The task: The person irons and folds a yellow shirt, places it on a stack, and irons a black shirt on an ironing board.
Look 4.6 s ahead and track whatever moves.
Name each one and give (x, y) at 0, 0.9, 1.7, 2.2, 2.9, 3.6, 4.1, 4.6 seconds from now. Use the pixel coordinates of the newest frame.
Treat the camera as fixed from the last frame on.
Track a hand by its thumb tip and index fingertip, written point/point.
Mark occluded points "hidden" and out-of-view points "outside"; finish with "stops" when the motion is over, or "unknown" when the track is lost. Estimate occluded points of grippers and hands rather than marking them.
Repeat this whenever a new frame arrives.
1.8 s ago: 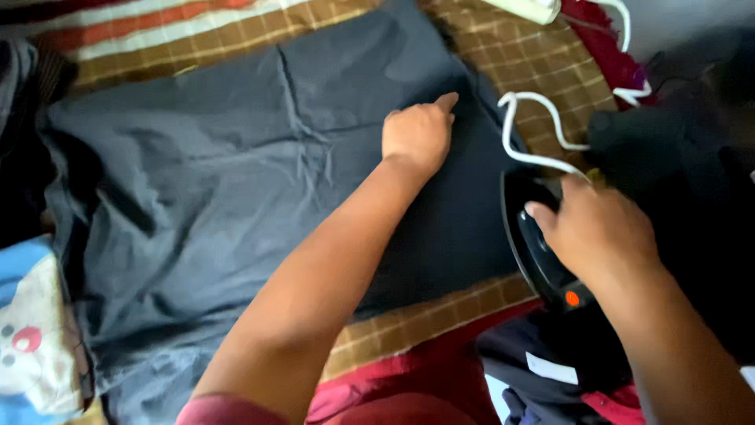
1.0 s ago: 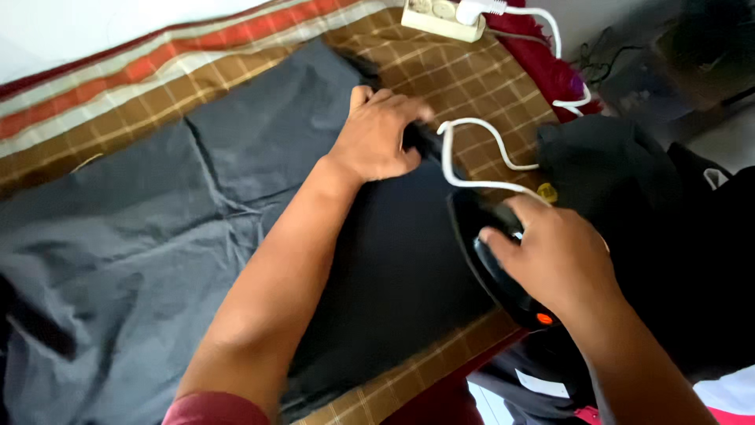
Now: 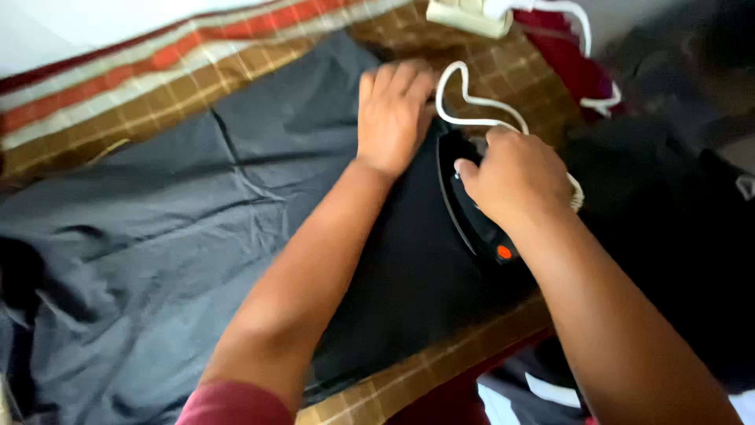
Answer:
black electric iron with white cord: (475, 201) (427, 188) (430, 303) (385, 352) (342, 258) (228, 260) (114, 296) (147, 356)
left hand: (437, 107)/(430, 94) (345, 233)/(293, 179) (331, 228)/(285, 177) (307, 227)/(282, 187) (317, 377)/(261, 319) (219, 386)/(129, 362) (213, 402)/(140, 369) (203, 415)/(99, 394)
right hand: (461, 164)/(494, 152) (400, 180)/(416, 141) (431, 320)/(412, 280) (386, 373)/(364, 337) (306, 263)/(309, 225) (197, 278)/(194, 239) (62, 304)/(76, 262) (106, 375)/(112, 327)

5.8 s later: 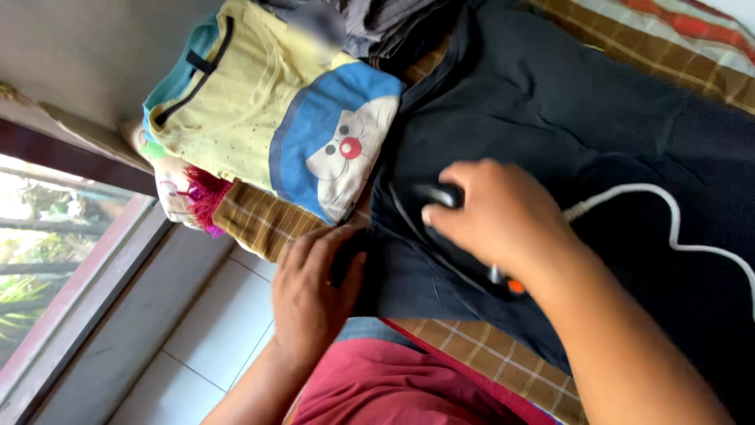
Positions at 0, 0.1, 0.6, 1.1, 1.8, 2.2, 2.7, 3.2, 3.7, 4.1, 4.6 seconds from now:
black electric iron with white cord: (451, 230) (443, 239) (452, 252) (441, 224) (539, 250) (528, 114) (571, 243) (635, 238) (618, 229) (603, 360) (582, 304)
black T-shirt: (578, 201) (580, 205) (577, 206) (583, 207) (596, 220) stops
left hand: (362, 254)/(354, 232) (359, 257)/(344, 239) (356, 260)/(349, 259) (398, 242)/(399, 205) (465, 215)/(482, 162) (473, 231)/(465, 170) (501, 109)/(506, 81) (490, 85)/(476, 35) (533, 169)/(545, 130) (539, 168)/(549, 127) (481, 328)/(470, 309)
right hand: (423, 213)/(441, 181) (421, 222)/(438, 192) (436, 235)/(434, 217) (431, 213)/(439, 197) (510, 227)/(520, 202) (505, 84)/(538, 57) (544, 211)/(565, 190) (614, 222)/(631, 193) (589, 190)/(609, 183) (595, 386)/(587, 334) (569, 302)/(577, 274)

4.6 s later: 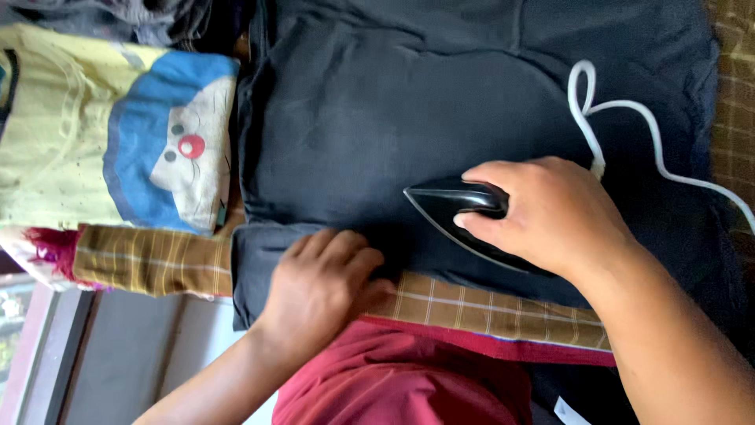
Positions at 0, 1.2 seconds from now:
black electric iron with white cord: (478, 216) (645, 264)
left hand: (392, 276)/(375, 262) (526, 290)/(521, 189)
right hand: (463, 219)/(468, 188) (626, 243)/(643, 220)

